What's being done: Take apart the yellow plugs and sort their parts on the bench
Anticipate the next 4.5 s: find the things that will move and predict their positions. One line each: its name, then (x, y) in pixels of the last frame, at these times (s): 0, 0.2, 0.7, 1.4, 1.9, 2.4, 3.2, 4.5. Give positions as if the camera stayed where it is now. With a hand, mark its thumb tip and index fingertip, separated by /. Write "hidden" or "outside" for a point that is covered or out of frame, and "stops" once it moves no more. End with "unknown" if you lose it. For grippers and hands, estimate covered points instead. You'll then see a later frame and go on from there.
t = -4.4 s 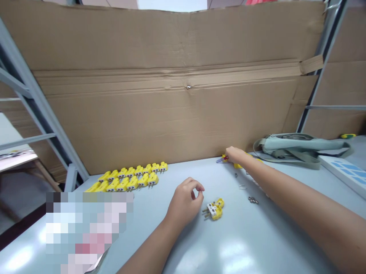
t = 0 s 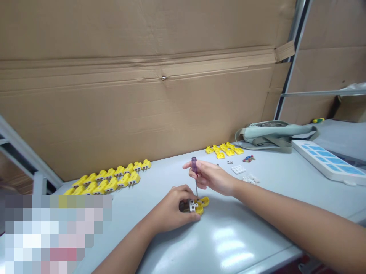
purple-handled screwdriver: (196, 176) (198, 176) (195, 179) (192, 179) (189, 178) (192, 171) (191, 180) (218, 164)
yellow plug base shell: (200, 205) (201, 205) (200, 206) (196, 206) (197, 206) (197, 204) stops
white plug pin holder: (193, 206) (193, 206) (192, 206) (188, 201) (189, 200) (188, 200) (188, 203) (189, 204)
left hand: (200, 218)/(203, 204) (200, 217)/(203, 204) (197, 216)/(202, 202) (189, 208)/(200, 199) (194, 203)/(199, 203) (194, 201)/(195, 203) (193, 189)/(192, 190) (191, 195)/(192, 188)
right hand: (195, 162)/(187, 169) (194, 169)/(196, 172) (191, 182)/(195, 179) (190, 189)/(196, 186) (190, 185)/(193, 189) (192, 177)/(191, 184) (194, 194)/(193, 189) (222, 167)/(218, 166)

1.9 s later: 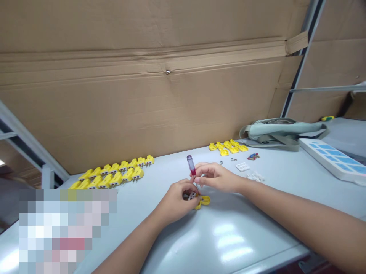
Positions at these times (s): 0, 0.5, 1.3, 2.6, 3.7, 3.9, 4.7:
purple-handled screwdriver: (193, 174) (196, 167) (195, 175) (222, 161) (199, 170) (197, 172) (200, 175)
left hand: (197, 198)/(202, 199) (198, 197)/(198, 199) (197, 184)/(196, 185) (195, 190)/(195, 184) (198, 205)/(202, 197) (200, 205)/(201, 196) (203, 206)/(202, 199)
right hand: (194, 181)/(197, 185) (196, 172)/(196, 180) (198, 189)/(196, 185) (225, 164)/(222, 163) (198, 173)/(196, 169) (198, 176)/(192, 155) (196, 166)/(197, 166)

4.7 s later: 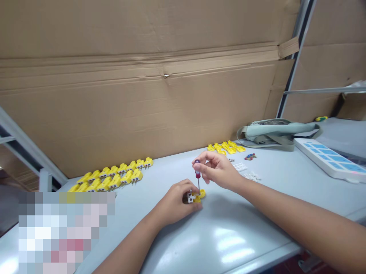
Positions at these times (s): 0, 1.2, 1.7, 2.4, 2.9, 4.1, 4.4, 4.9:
purple-handled screwdriver: (198, 176) (201, 176) (200, 173) (196, 183) (192, 176) (199, 160) (200, 162) (193, 176)
left hand: (201, 206)/(200, 199) (199, 206)/(203, 197) (199, 207)/(203, 198) (189, 209)/(202, 203) (191, 207)/(203, 199) (200, 198)/(199, 202) (191, 179)/(189, 184) (192, 178)/(192, 180)
right hand: (194, 167)/(195, 167) (197, 173)/(195, 169) (199, 168)/(194, 173) (194, 193)/(196, 188) (193, 185)/(194, 194) (198, 169)/(196, 174) (191, 186)/(196, 174) (192, 185)/(193, 180)

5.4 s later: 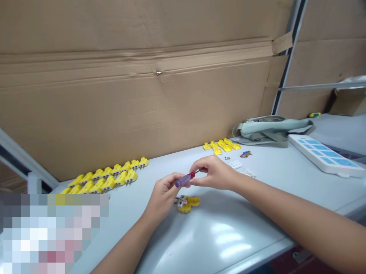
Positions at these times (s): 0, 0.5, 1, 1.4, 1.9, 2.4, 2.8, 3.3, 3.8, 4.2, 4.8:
purple-handled screwdriver: (192, 175) (206, 162) (218, 168) (192, 187) (211, 150) (209, 160) (197, 177) (177, 194) (172, 192) (168, 190) (168, 190)
yellow plug base shell: (189, 204) (189, 204) (189, 204) (189, 204) (189, 204) (187, 204) (175, 187) (168, 180) (185, 179) (185, 179) (180, 182)
white plug pin holder: (182, 202) (182, 202) (182, 202) (182, 202) (182, 202) (181, 201) (170, 191) (172, 179) (191, 180) (191, 181) (195, 180)
left hand: (185, 180)/(188, 182) (186, 179)/(187, 192) (179, 173)/(181, 184) (189, 179)/(187, 184) (178, 178)/(179, 177) (184, 203)/(188, 186) (175, 196)/(176, 190) (172, 173)/(163, 178) (185, 175)/(182, 184) (184, 179)/(188, 187) (181, 172)/(180, 189)
right hand: (189, 184)/(190, 182) (207, 167)/(206, 168) (220, 170)/(218, 170) (188, 185)/(186, 183) (209, 154)/(208, 154) (212, 162)/(208, 161) (198, 178)/(199, 180) (180, 194)/(181, 182) (185, 186)/(200, 193) (186, 187)/(197, 189) (189, 187)/(205, 186)

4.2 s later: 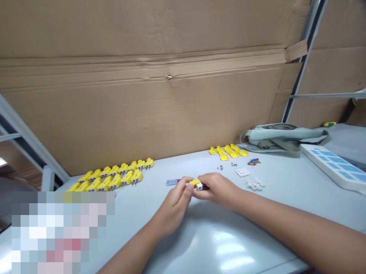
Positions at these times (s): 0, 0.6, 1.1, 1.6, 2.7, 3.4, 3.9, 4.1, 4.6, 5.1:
yellow plug base shell: (194, 183) (189, 187) (192, 211) stops
white plug pin holder: (199, 186) (203, 185) (201, 179) (195, 187) (185, 182) (210, 198) (212, 199) (212, 200) (205, 203) (200, 191)
small white plastic cap: hidden hidden hidden (197, 189) (206, 190) (246, 153) (249, 169) (248, 169) hidden hidden
metal plug pin: hidden hidden hidden hidden hidden (211, 193) (211, 193) (214, 195) (212, 201) (202, 189)
left hand: (192, 183)/(195, 192) (189, 176)/(187, 194) (191, 188)/(192, 192) (195, 189)/(192, 184) (184, 183)/(186, 178) (209, 216)/(213, 190) (208, 217)/(215, 207) (206, 213)/(211, 207) (210, 212)/(212, 204) (200, 194)/(198, 184)
right hand: (193, 192)/(204, 194) (196, 192)/(213, 192) (196, 186)/(200, 179) (194, 193)/(190, 187) (207, 202)/(203, 189) (248, 160)/(243, 159) (252, 169)/(247, 169) (254, 168)/(246, 169) (219, 196)/(213, 200) (203, 191)/(206, 193)

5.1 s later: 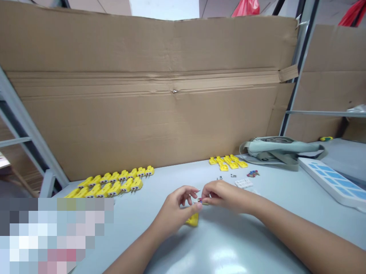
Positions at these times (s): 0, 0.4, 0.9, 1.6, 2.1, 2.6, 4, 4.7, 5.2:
white plug pin holder: (200, 202) (191, 191) (190, 192) (188, 192) (184, 189) stops
metal plug pin: (202, 199) (196, 192) (194, 192) (193, 191) (200, 180) (235, 184) (230, 198) hidden hidden
left hand: (200, 204)/(198, 195) (196, 191)/(194, 202) (196, 192)/(191, 206) (191, 191)/(188, 198) (185, 188)/(187, 192) stops
right hand: (203, 201)/(205, 204) (201, 197)/(202, 201) (208, 202)/(200, 204) (200, 193)/(199, 198) (204, 182)/(206, 189) (239, 185)/(242, 191) (236, 200)/(229, 198) (228, 201)/(229, 203) (229, 203)/(229, 200)

